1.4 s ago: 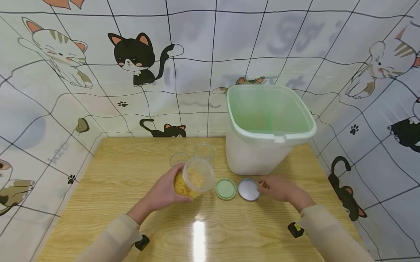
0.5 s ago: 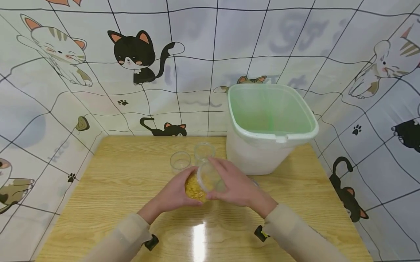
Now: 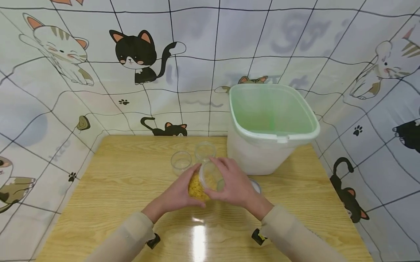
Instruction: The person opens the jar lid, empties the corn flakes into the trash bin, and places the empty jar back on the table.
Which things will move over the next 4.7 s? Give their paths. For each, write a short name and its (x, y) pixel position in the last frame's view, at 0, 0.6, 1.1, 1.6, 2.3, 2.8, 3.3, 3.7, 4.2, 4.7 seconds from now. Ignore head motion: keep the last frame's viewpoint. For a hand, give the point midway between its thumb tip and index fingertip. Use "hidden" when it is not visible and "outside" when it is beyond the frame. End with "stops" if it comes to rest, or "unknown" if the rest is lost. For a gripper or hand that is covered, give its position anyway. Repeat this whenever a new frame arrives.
translucent plastic jar lid: (213, 177) (215, 181) (214, 186) (217, 181) stops
left hand: (207, 183) (209, 191) (207, 192) (208, 190) stops
right hand: (210, 173) (213, 180) (211, 188) (214, 177) (216, 185) (216, 174) (214, 181) (216, 186) (218, 174) (214, 185)

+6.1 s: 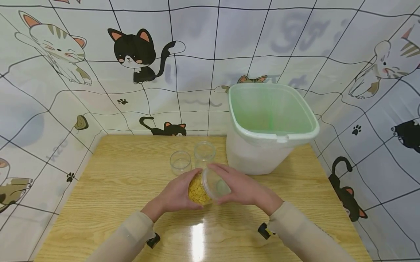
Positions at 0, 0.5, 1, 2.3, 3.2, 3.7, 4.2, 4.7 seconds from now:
translucent plastic jar lid: (217, 183) (216, 181) (217, 182) (217, 183) (221, 182) (236, 183) (257, 188) (276, 189)
right hand: (215, 184) (216, 185) (218, 172) (214, 185) (219, 182) (233, 182) (256, 187) (277, 187)

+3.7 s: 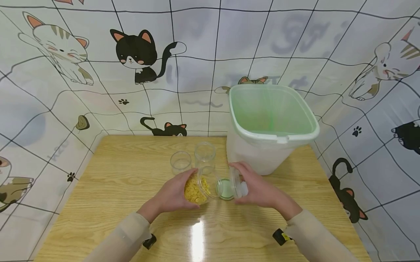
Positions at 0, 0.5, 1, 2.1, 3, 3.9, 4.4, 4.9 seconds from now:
clear plastic corn flake jar: (199, 186) (199, 185) (199, 184) (198, 184) (198, 183) (202, 178) (202, 166) (203, 154)
translucent plastic jar lid: (236, 183) (258, 189) (276, 189) (274, 192) (278, 193) stops
right hand: (233, 183) (257, 188) (277, 187) (282, 195) (288, 193) (313, 148) (319, 131) (317, 124)

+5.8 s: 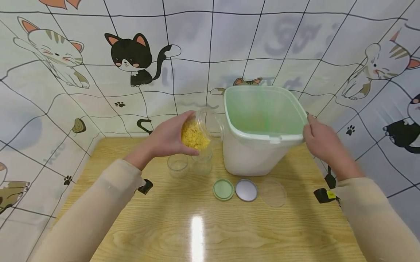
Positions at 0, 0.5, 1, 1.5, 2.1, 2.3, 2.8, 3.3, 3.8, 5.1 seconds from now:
clear plastic corn flake jar: (200, 131) (204, 116) (207, 104) (218, 101) (224, 99) (225, 99) (228, 98) (229, 98) (230, 97) (233, 98)
left hand: (200, 133) (204, 117) (207, 104) (218, 96) (222, 95) (222, 93) (222, 90) (224, 89) (225, 90) (228, 90)

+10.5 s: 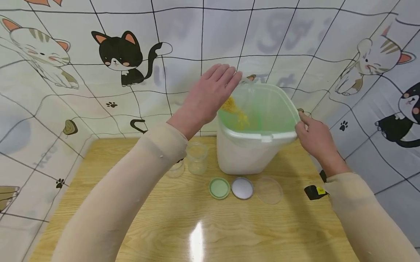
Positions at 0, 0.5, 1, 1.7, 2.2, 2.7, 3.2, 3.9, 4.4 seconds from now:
clear plastic corn flake jar: (234, 94) (234, 96) (234, 98) (235, 99) (237, 98) (236, 98) (218, 98) (179, 110) (151, 132)
left hand: (231, 88) (229, 87) (229, 89) (229, 91) (232, 90) (231, 90) (215, 89) (175, 112) (148, 135)

